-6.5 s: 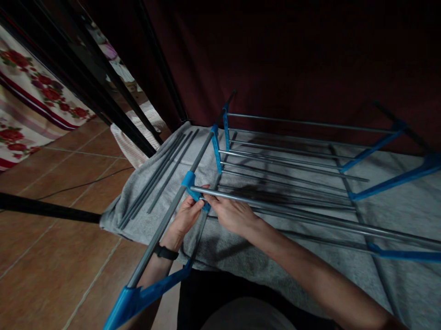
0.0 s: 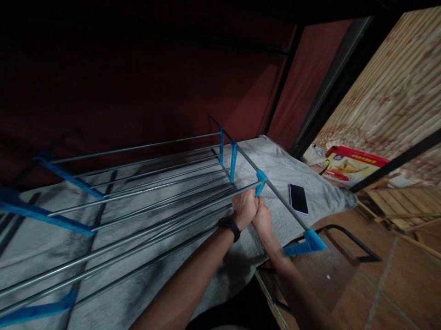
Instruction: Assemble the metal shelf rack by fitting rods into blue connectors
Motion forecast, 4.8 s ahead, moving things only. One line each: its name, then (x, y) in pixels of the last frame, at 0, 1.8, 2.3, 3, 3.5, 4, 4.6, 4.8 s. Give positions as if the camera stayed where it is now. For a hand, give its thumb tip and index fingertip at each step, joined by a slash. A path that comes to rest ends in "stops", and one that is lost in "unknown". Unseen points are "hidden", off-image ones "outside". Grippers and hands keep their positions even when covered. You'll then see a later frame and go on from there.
gray metal rod: (165, 238) (155, 247) stops
left hand: (254, 197)/(254, 198) outside/(34, 292) outside/(25, 299) outside/(18, 316) (65, 322)/(65, 307) (66, 319)/(67, 315) (80, 319)/(78, 308) (85, 312)/(82, 304)

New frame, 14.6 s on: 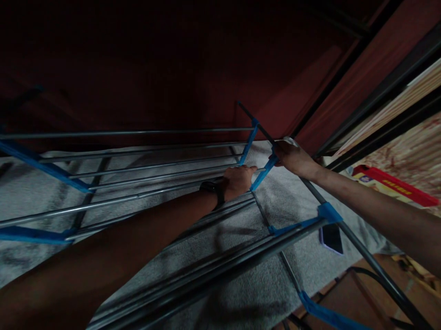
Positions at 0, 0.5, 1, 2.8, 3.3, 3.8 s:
gray metal rod: (152, 192) (151, 192) (151, 192) (152, 193) (164, 192) (164, 192)
right hand: (276, 159)/(272, 155) (273, 158)/(270, 155) (274, 159)/(270, 156) (271, 148)/(269, 151) (276, 167)/(269, 175) (264, 178)/(259, 185)

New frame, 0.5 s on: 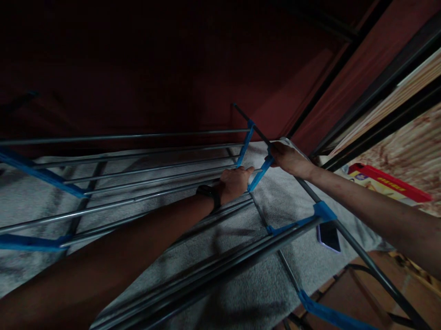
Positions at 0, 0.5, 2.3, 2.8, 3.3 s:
gray metal rod: (148, 195) (148, 196) (149, 196) (161, 195) (161, 195)
right hand: (269, 159)/(266, 156) (270, 159)/(267, 156) (267, 149)/(265, 152) (273, 168)/(266, 176) (262, 178)/(257, 186)

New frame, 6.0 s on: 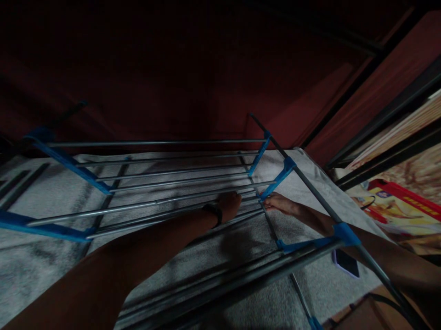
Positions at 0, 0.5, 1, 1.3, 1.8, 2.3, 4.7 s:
metal rack frame with blue connectors: hidden (196, 212) (194, 213) (192, 216) (186, 217) (190, 214) hidden

